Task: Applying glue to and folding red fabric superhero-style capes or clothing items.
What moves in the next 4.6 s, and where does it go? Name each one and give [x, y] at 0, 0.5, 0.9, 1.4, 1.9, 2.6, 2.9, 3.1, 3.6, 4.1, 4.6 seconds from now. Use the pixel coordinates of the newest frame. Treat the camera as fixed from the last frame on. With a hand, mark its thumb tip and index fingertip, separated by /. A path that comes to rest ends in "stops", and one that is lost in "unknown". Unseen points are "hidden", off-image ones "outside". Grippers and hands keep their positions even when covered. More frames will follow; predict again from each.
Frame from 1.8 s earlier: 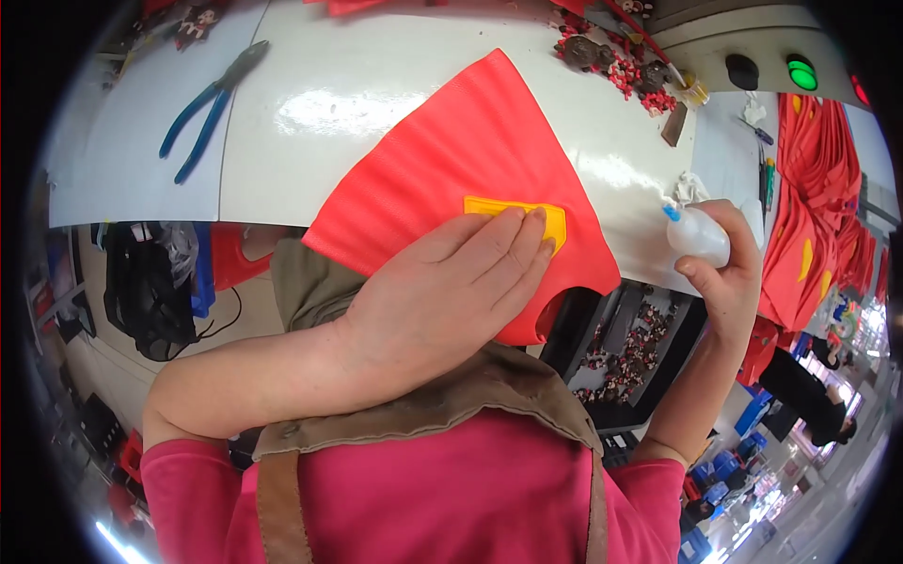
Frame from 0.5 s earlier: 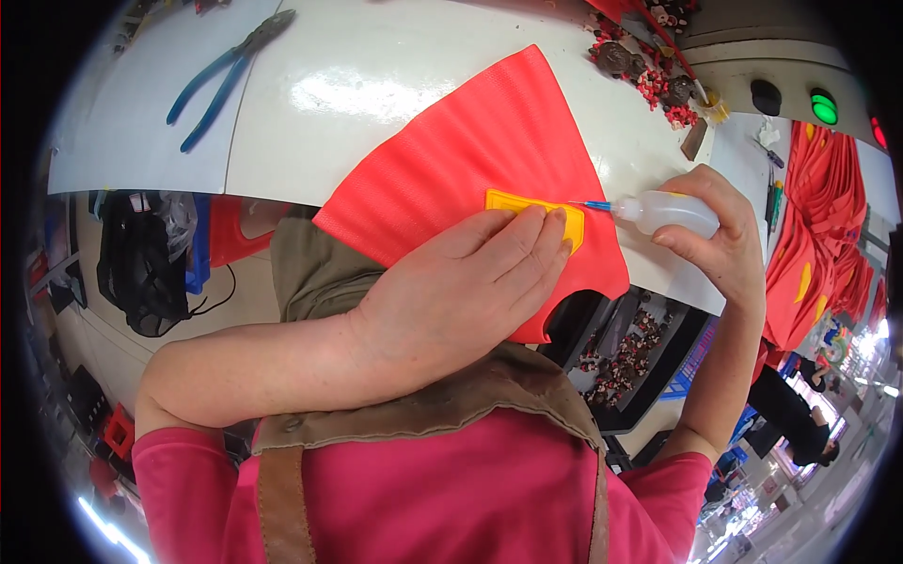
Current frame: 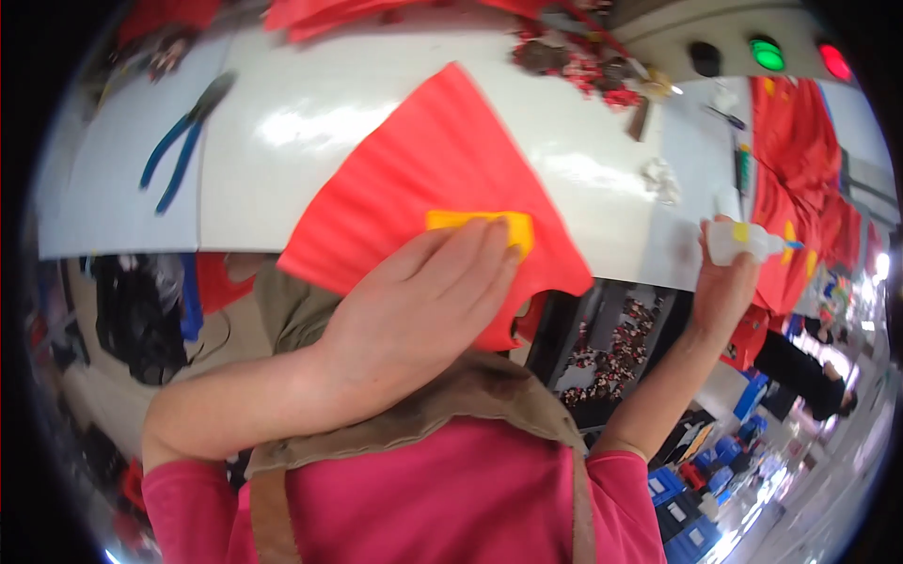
red cape with yellow emblem: [440, 204] [462, 203] [449, 206] [430, 204] [434, 207] [434, 205] [434, 204] [433, 205] [426, 201] [433, 205] [422, 206]
glue bottle with blue nozzle: [742, 243] [710, 162] stops
crumpled white tissue: [660, 179] [660, 179] [660, 179] [660, 179] [660, 179] [660, 179] [660, 179] [660, 179] [660, 179] [660, 185] [494, 216]
right hand: [745, 252]/[731, 216] [695, 165]/[715, 166] [725, 221]/[747, 207] [743, 216]/[745, 182] [758, 201]/[760, 171] [557, 270]/[536, 229] [555, 277]/[530, 225] [552, 277]/[529, 224] [574, 257]/[559, 216] [657, 195]/[665, 180] [516, 212]/[512, 196]

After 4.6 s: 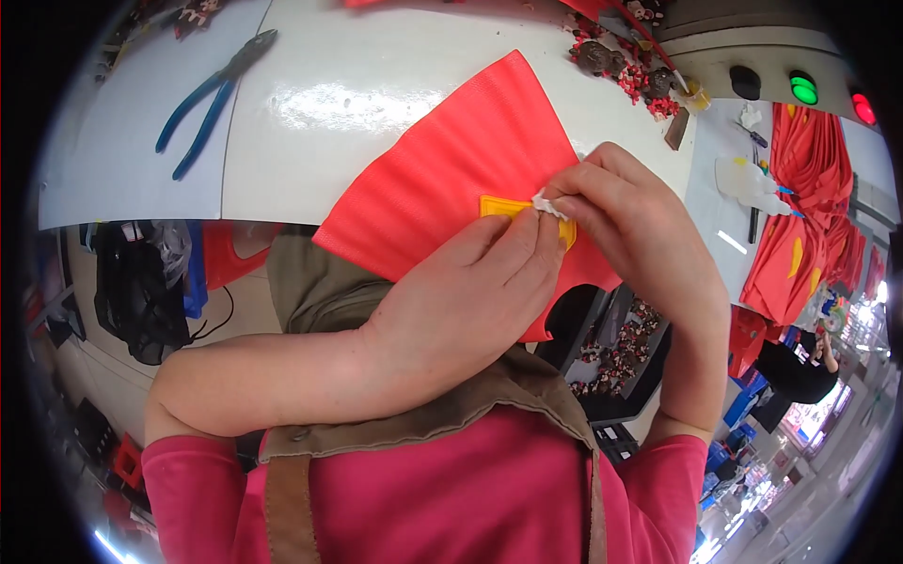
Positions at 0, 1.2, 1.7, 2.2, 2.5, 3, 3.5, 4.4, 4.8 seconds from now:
crumpled white tissue: [549, 207] [578, 246] [572, 238] [582, 243] [587, 242] [595, 240] [590, 229] [584, 213] [590, 221]
right hand: [571, 206]/[568, 191] [597, 254]/[599, 242] [587, 250]/[592, 232] [593, 265]/[599, 249] [586, 226]/[594, 203] [591, 239]/[599, 227] [592, 225]/[600, 210] [591, 228]/[599, 209] [591, 240]/[601, 220]

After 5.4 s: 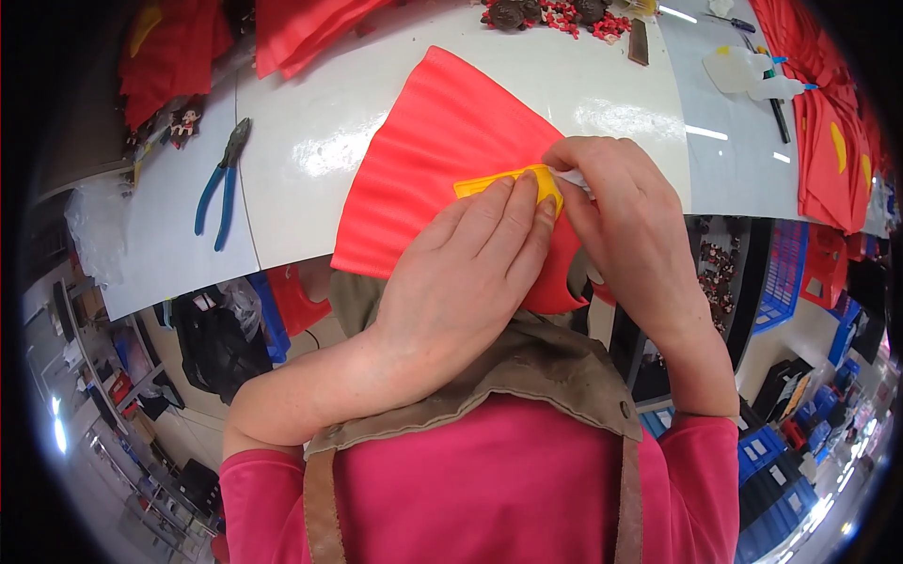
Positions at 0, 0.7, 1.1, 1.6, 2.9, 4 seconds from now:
red cape with yellow emblem: [456, 172] [463, 176] [459, 177] [478, 223] [332, 255] [378, 260]
crumpled white tissue: [571, 179] [636, 154] [652, 84] stops
left hand: [507, 255]/[537, 207] [506, 265]/[543, 206] [507, 263]/[544, 206] [460, 222]/[533, 117] [175, 269]/[240, 204] [270, 240]/[316, 210]
right hand: [577, 185]/[568, 159] [653, 167]/[651, 146] [602, 189]/[612, 159] [598, 244]/[612, 203] [417, 170]/[415, 90] [427, 175]/[428, 96]

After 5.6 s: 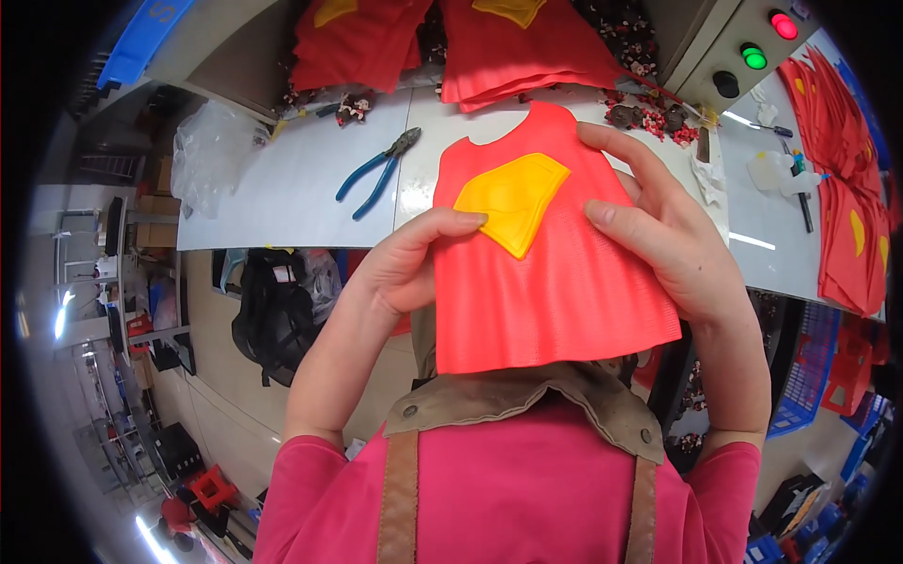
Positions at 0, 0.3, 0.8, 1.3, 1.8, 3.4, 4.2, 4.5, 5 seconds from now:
red cape with yellow emblem: [543, 247] [533, 241] [530, 243] [529, 249] [529, 246] [527, 253] [579, 212] [542, 215] [574, 245]
left hand: [470, 218]/[503, 209] [466, 224]/[499, 203] [479, 246]/[501, 199] [470, 241]/[498, 215] [484, 247]/[505, 201] [490, 233]/[500, 185] outside [221, 538]/[248, 534] [387, 398]/[348, 288]
right hand: [595, 210]/[575, 145] [596, 219]/[587, 138] [585, 219]/[570, 202] [592, 210]/[569, 209] [589, 217]/[567, 200] [611, 204]/[576, 200] [660, 185]/[635, 167] [633, 189]/[611, 172] [692, 231]/[665, 202]

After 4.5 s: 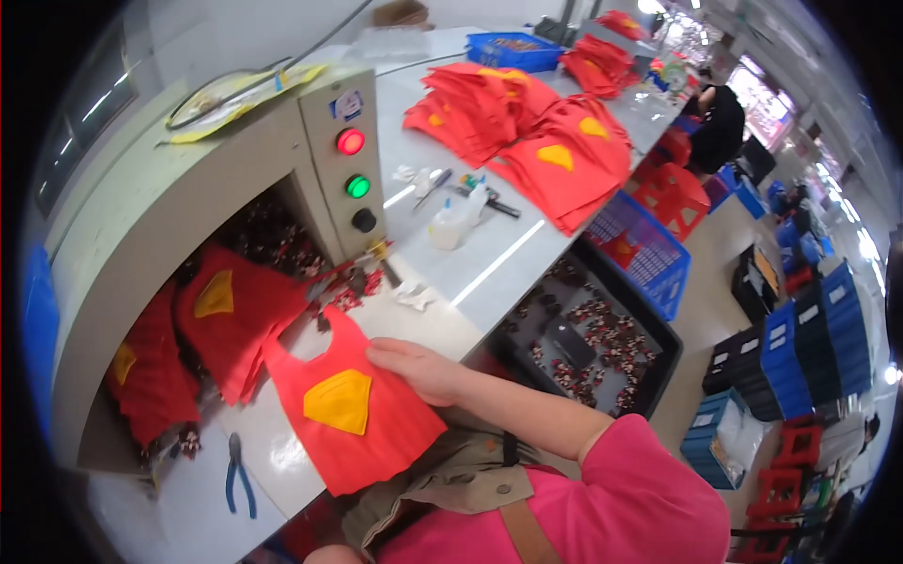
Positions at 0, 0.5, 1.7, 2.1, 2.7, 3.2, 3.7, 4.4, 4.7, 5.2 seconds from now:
red cape with yellow emblem: [353, 406] [381, 410] [490, 291] [580, 218] [598, 132] stops
red cape with yellow emblem: [145, 369] [145, 369] [145, 369] [145, 369] [145, 369] [145, 369] [141, 370] [135, 370] [123, 383] [172, 450]
left hand: outside outside/[257, 548] [537, 362]/[535, 339] [499, 342]/[504, 325] [511, 346]/[513, 333] [473, 388]/[466, 383] [182, 374]/[159, 358] [155, 373]/[132, 341] [129, 389]/[110, 358] [187, 498]/[161, 478]
right hand: [372, 349]/[356, 346] [414, 345]/[389, 343] [551, 349]/[534, 332] [635, 260]/[622, 242] [651, 103]/[644, 104] [490, 311]/[484, 315] [394, 379]/[387, 378] [390, 380]/[384, 377] [385, 374]/[382, 374] [343, 399]/[336, 397]

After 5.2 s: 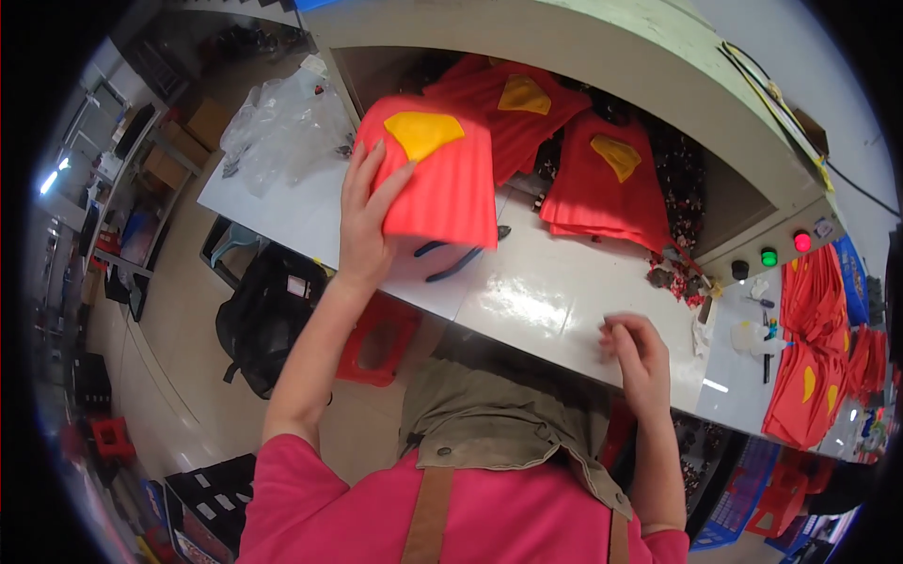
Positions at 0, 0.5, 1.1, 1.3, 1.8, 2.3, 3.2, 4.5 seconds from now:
red cape with yellow emblem: [430, 166] [581, 318] [617, 336] [591, 344] [576, 349] [576, 350] [639, 396] [590, 421]
left hand: [397, 203]/[409, 166] [519, 355]/[555, 346] [600, 345]/[592, 233] [611, 316]/[598, 230] [594, 304]/[578, 240] [586, 288]/[573, 246] [615, 391]/[682, 289] [558, 421]/[581, 343]
right hand: [616, 330]/[607, 320] [665, 328]/[651, 290] [684, 349]/[674, 314] [666, 354]/[643, 323] [660, 346]/[633, 326] [662, 330]/[629, 313] [667, 387]/[660, 367] [587, 404]/[590, 398]

